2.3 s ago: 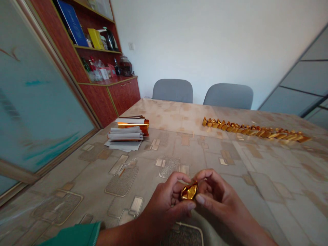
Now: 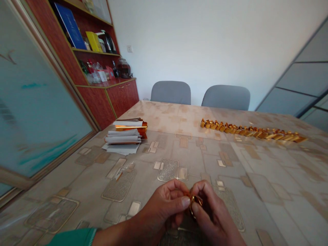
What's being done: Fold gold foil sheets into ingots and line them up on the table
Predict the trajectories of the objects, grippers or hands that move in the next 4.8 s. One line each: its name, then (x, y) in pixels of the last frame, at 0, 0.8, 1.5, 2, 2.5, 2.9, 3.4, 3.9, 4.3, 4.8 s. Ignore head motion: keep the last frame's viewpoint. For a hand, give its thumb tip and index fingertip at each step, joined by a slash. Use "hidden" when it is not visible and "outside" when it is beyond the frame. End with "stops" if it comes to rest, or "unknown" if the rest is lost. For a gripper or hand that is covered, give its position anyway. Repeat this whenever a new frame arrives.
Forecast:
gold foil ingot: (195, 204) (188, 204) (190, 208) (190, 209) (189, 211) (190, 207) (193, 203) (187, 191) (191, 192) (192, 207)
left hand: (192, 200)/(188, 199) (186, 192)/(187, 187) (187, 193)/(189, 193) (191, 207)/(190, 196) (195, 205)/(188, 199) (192, 208)/(189, 196) (190, 211)/(190, 187) (191, 206)/(188, 191) (191, 209)/(192, 192) (190, 203)/(195, 200)
right hand: (187, 201)/(192, 204) (197, 195)/(186, 202) (194, 201)/(185, 211) (197, 195)/(210, 227) (195, 198)/(209, 228) (196, 198)/(209, 228) (197, 195)/(209, 222) (198, 194)/(191, 196) (194, 196)/(193, 193) (196, 208)/(191, 206)

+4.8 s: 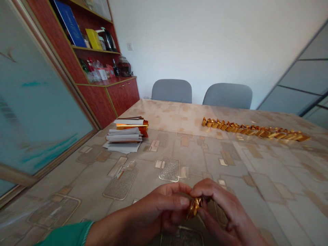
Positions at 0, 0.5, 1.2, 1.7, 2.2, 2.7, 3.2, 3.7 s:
gold foil ingot: (194, 206) (192, 197) (195, 210) (194, 211) (187, 210) (189, 202) (190, 203) (185, 191)
left hand: (192, 202)/(197, 199) (189, 201)/(193, 184) (190, 203)/(196, 199) (188, 201)/(196, 201) (188, 213)/(190, 199) (193, 206)/(195, 191) (194, 209)/(195, 188) (195, 212)/(192, 184)
right hand: (198, 208)/(193, 205) (200, 194)/(194, 204) (203, 202)/(205, 223) (201, 203)/(211, 225) (192, 202)/(208, 229) (196, 195)/(203, 215) (196, 196)/(207, 221) (199, 195)/(194, 193)

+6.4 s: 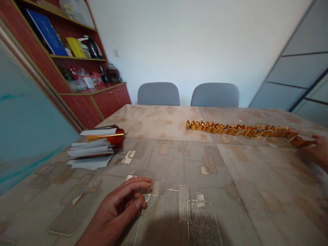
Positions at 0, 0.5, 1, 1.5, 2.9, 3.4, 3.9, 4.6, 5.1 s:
gold foil ingot: (302, 143) hidden hidden hidden (296, 147) stops
gold foil sheet with white back: (101, 134) (101, 134) (93, 131) (83, 126) (164, 230) (161, 226) (169, 220) (171, 215) (171, 214)
left hand: (144, 195)/(150, 190) (93, 147)/(106, 139) unknown

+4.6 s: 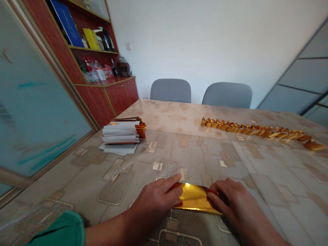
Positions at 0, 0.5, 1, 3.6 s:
left hand: (179, 197)/(180, 194) (178, 195)/(179, 192) (187, 210)/(201, 204) (175, 242)/(186, 218)

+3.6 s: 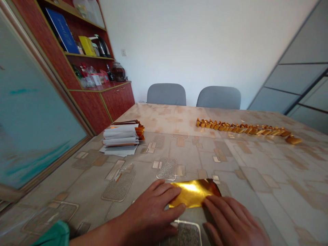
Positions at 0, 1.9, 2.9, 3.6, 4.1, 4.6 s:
gold foil sheet with white back: (192, 193) (184, 195) (184, 192) (185, 191) stops
left hand: (176, 231)/(185, 209) (176, 209)/(174, 209) (175, 208)/(176, 208) (175, 205)/(175, 206) (180, 202)/(177, 205) (179, 190)/(179, 192)

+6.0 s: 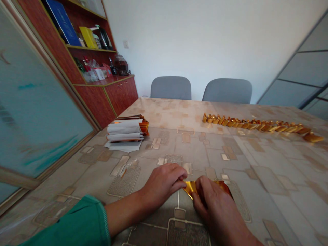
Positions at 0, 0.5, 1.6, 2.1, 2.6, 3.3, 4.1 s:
gold foil sheet with white back: (191, 188) (193, 187) (194, 190) (194, 191) (194, 190) (192, 194) (188, 195)
left hand: (184, 183)/(183, 182) (189, 198)/(192, 194) (191, 243)/(203, 206) outside/(201, 208) (186, 244)/(202, 206) (171, 232)/(187, 202) (178, 201)/(181, 196)
right hand: (199, 190)/(198, 197) (197, 191)/(194, 195) (203, 202)/(191, 176) (207, 203)/(191, 199) (201, 199)/(192, 183) (201, 210)/(198, 207) (193, 201)/(189, 196)

